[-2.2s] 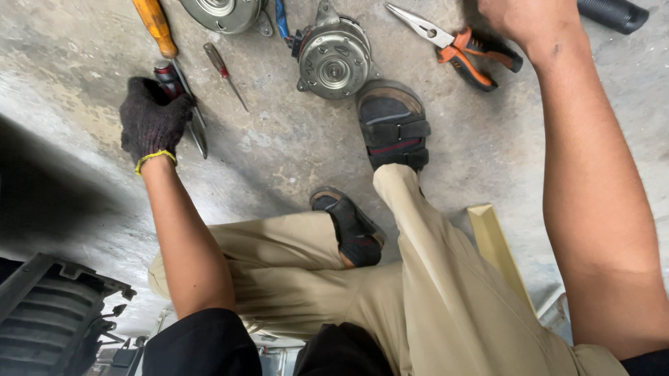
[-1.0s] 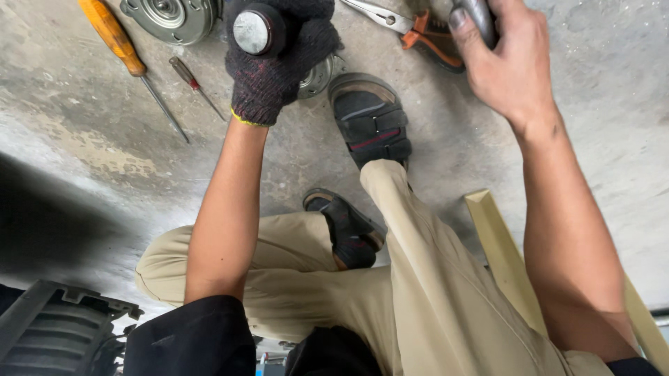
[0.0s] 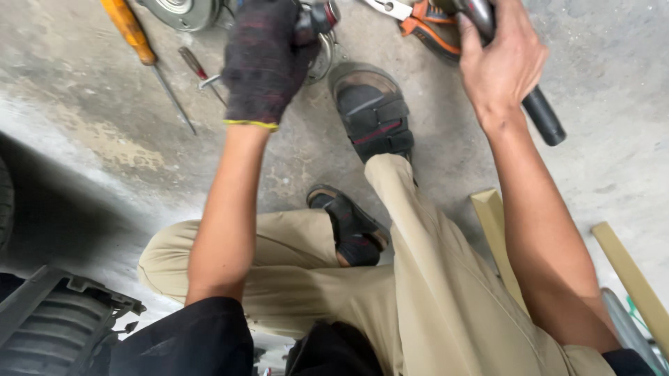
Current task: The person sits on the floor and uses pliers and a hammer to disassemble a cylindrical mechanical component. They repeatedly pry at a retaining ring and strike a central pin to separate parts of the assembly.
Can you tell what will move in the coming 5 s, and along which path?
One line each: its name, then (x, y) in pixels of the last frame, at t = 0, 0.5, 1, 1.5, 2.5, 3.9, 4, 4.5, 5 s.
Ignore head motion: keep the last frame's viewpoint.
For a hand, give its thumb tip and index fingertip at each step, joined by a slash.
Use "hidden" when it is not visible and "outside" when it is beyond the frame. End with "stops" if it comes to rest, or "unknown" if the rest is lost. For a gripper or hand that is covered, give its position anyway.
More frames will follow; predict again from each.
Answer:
red and black screwdriver: (287, 37) (292, 62) (249, 72) (272, 63) (329, 41) (296, 3) outside (302, 7) (308, 5)
metal hammer: (497, 42) (493, 34) (483, 2) outside (565, 18) (480, 129) (488, 108) (446, 114) (446, 112)
left hand: (312, 38)/(291, 10) (308, 64)/(287, 63) (277, 65)/(267, 68) outside (357, 35)/(345, 11) (337, 20)/outside outside (340, 22)/outside (342, 18)/outside
right hand: (469, 26)/outside (459, 24)/(483, 9) (459, 12)/outside (461, 8)/outside (486, 85)/(505, 77) (437, 174)/(457, 138) (449, 169)/(474, 135) (432, 174)/(447, 147) (429, 172)/(448, 147)

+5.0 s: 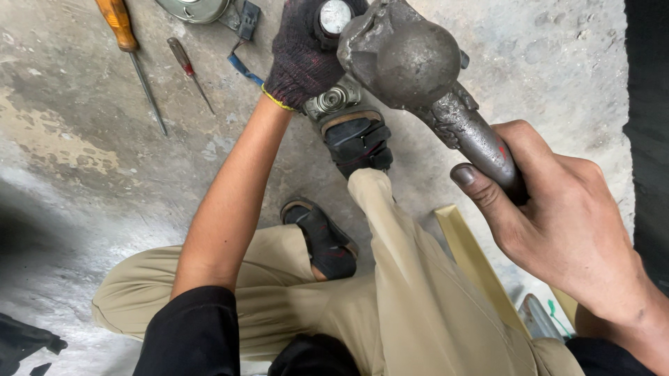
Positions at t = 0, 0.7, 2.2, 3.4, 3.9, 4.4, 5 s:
red and black screwdriver: (331, 23) (349, 43) (320, 11) (186, 89) stops
metal hammer: (470, 131) (491, 150) (528, 111) outside stops
round metal motor with blue wire: (332, 93) (332, 93) (332, 93) (332, 93) (332, 93) (323, 79) (305, 106)
left hand: (361, 40)/(352, 10) (378, 67)/(380, 28) (363, 32)/(353, 5) (323, 100)/(300, 44) (344, 85)/(305, 36) (362, 90)/(301, 34) (341, 134)/(245, 66)
right hand: (469, 180)/(481, 159) (473, 183)/(491, 155) (505, 155)/(529, 152) (408, 60)/(410, 23) (413, 59)/(410, 26) (415, 58)/(410, 26) (407, 76)/(404, 46)

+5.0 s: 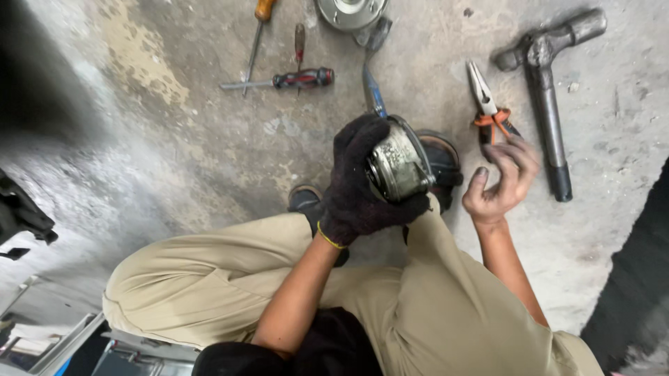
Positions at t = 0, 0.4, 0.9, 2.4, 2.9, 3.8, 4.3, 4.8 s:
round metal motor with blue wire: (397, 160) (397, 182) (383, 175) (403, 151) (425, 152) (402, 151) (382, 135) (373, 130)
left hand: (421, 198)/(384, 128) (408, 225)/(369, 153) (396, 216)/(350, 144) (396, 192)/(358, 124) (408, 201)/(369, 134) (385, 178)/(359, 121) (358, 153)/(339, 101) (341, 138)/(341, 115)
right hand: (477, 164)/(487, 144) (416, 220)/(404, 141) (393, 219)/(386, 137) (449, 128)/(407, 136) (485, 123)/(437, 118) (454, 125)/(423, 142) (412, 190)/(408, 142) (400, 182)/(396, 131)

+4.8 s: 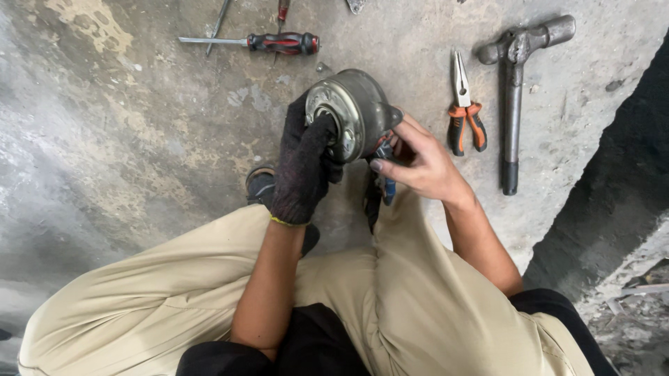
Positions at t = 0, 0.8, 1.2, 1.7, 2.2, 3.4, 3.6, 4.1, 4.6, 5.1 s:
round metal motor with blue wire: (349, 115) (342, 116) (339, 112) (329, 92) (332, 104) (346, 77) (350, 74) (347, 75) (345, 74) (341, 78)
orange-handled needle-nose pliers: (464, 104) (464, 104) (464, 104) (464, 104) (464, 119) (432, 137) (435, 134) (436, 134) (434, 129) (426, 120)
left hand: (327, 116)/(324, 93) (330, 128)/(317, 121) (334, 120)/(325, 125) (322, 104)/(305, 104) (303, 104)/(328, 77) (322, 86)/(314, 55) (332, 86)/(316, 54) (332, 85)/(318, 55) (331, 84)/(311, 53) (336, 86)/(309, 65)
right hand: (378, 167)/(378, 116) (397, 112)/(375, 100) (368, 113)/(376, 86) (445, 130)/(477, 120) (458, 134)/(485, 129) (443, 169)/(455, 162) (446, 165)/(456, 158) (445, 162)/(455, 153) (445, 158)/(456, 153) (440, 151)/(447, 132)

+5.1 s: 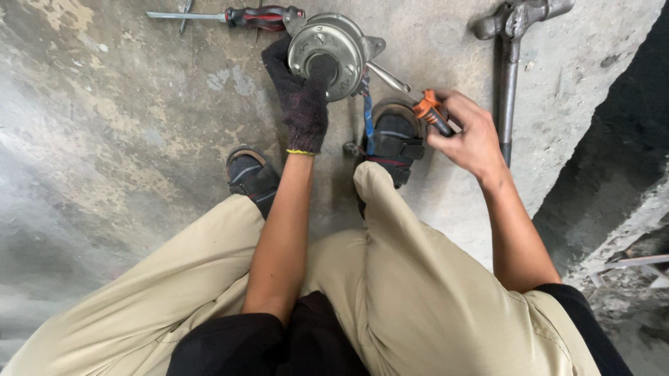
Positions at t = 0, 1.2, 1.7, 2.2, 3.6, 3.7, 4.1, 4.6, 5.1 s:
orange-handled needle-nose pliers: (418, 100) (414, 93) (410, 92) (412, 91) (418, 77) (417, 76) (414, 78) (417, 71) (419, 69)
left hand: (324, 65)/(294, 42) (329, 56)/(290, 41) (330, 55)/(278, 29) (352, 85)/(358, 32) (347, 84)/(345, 25) (348, 82)/(347, 25) (351, 74)/(348, 23) (345, 86)/(337, 21) (349, 74)/(337, 21)
right hand: (433, 132)/(440, 112) (420, 112)/(414, 75) (415, 114)/(409, 74) (418, 115)/(411, 73) (434, 97)/(416, 62) (434, 97)/(416, 64) (429, 102)/(410, 60) (432, 95)/(414, 44) (436, 94)/(430, 53)

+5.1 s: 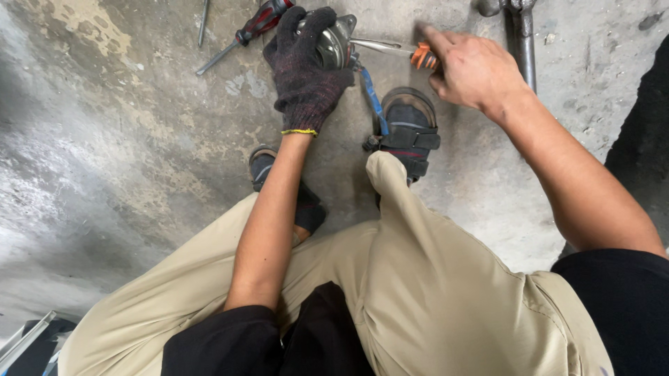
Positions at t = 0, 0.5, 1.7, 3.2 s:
round metal motor with blue wire: (326, 42) (323, 45) (326, 41) (354, 56)
orange-handled needle-nose pliers: (414, 53) (411, 49) (409, 51) (402, 81)
left hand: (348, 67)/(328, 17) (346, 63)/(324, 19) (346, 56)/(328, 11) (357, 95)/(351, 29)
right hand: (439, 78)/(429, 37) (448, 66)/(445, 43) (439, 75)/(429, 43) (399, 95)/(419, 90)

